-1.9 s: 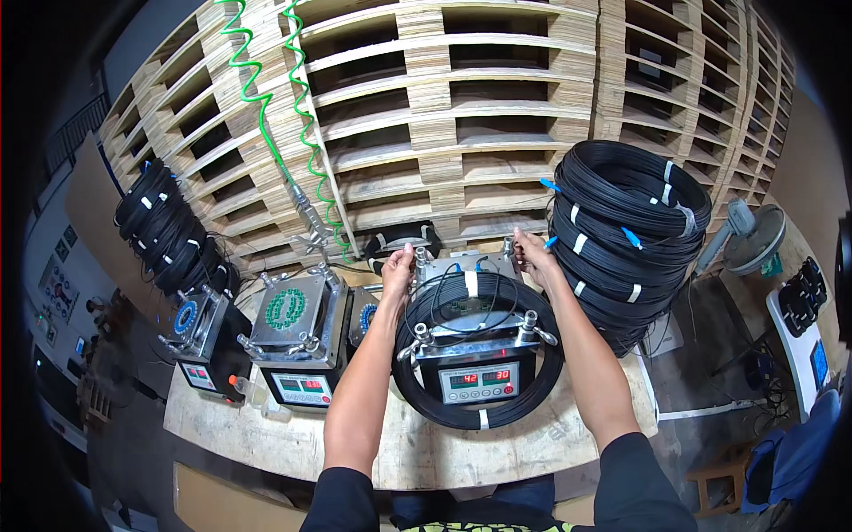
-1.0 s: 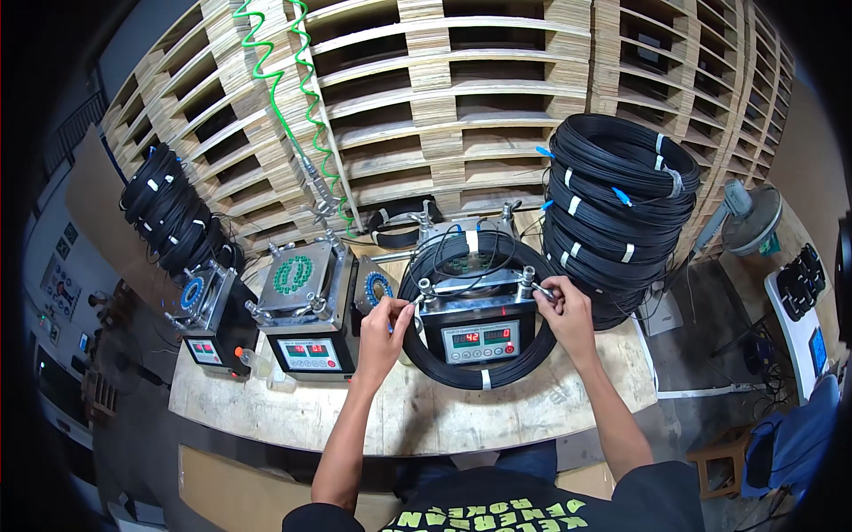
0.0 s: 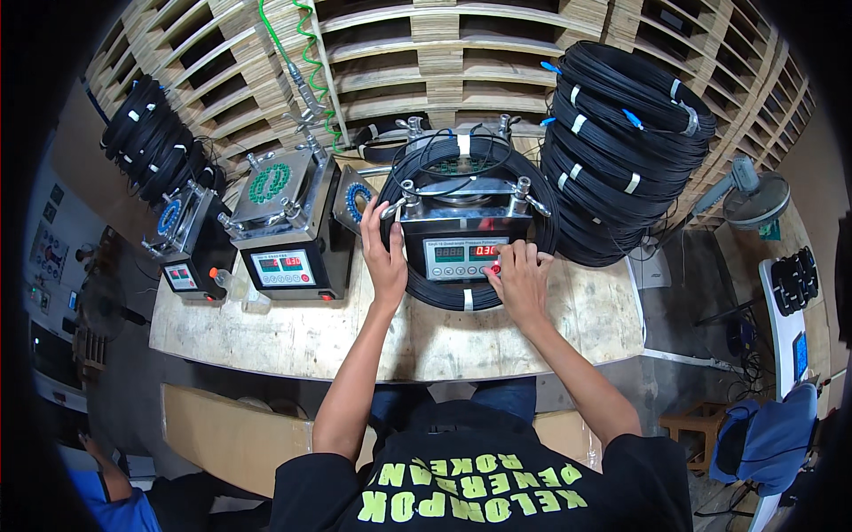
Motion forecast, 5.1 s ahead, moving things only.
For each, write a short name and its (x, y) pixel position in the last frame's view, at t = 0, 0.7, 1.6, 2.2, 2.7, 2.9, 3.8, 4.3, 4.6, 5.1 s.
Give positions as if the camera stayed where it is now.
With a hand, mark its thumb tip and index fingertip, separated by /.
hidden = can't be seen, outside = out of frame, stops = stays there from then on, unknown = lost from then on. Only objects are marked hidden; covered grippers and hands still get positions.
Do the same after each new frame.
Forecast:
left hand: (396, 223)/(386, 202) (394, 224)/(385, 203) (382, 204)/(381, 186) (388, 210)/(383, 216) (369, 179)/(379, 202) (374, 143)/(378, 157) (399, 131)/(396, 131) (409, 130)/(408, 133) (415, 137)/(404, 135) (405, 131)/(404, 136)
right hand: (489, 272)/(501, 252) (491, 265)/(503, 251) (557, 181)/(544, 185) (535, 204)/(547, 215) (558, 177)/(553, 199) (531, 147)/(525, 158) (511, 121)/(511, 126) (512, 116)/(510, 128) (511, 115)/(509, 129) (499, 125)/(502, 119)

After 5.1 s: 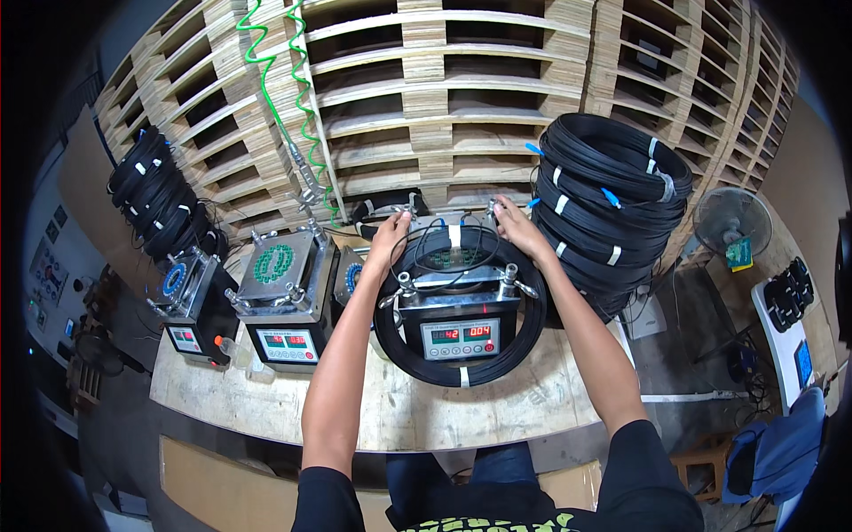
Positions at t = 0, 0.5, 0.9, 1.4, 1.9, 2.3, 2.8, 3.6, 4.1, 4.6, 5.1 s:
right hand: (491, 207)/(493, 198) (502, 199)/(498, 194) (499, 196)/(496, 196) (507, 191)/(502, 197) (506, 194)/(508, 193) (512, 194)/(512, 191) (503, 201)/(506, 196) (507, 203)/(505, 207) (504, 204)/(502, 208) stops

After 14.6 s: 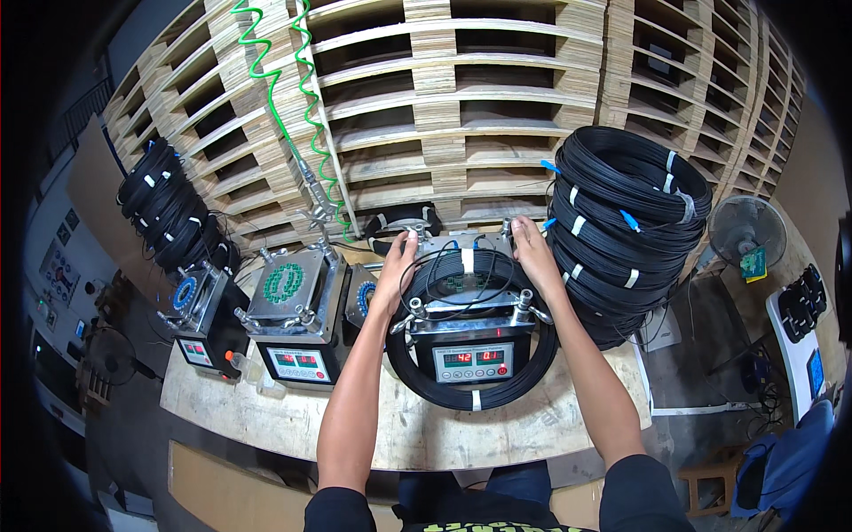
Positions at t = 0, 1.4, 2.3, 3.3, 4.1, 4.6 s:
right hand: (514, 223)/(517, 220) (513, 222)/(515, 221) (526, 218)/(516, 229) (523, 226)/(507, 241) (530, 221)/(510, 247) (525, 223)/(515, 243)

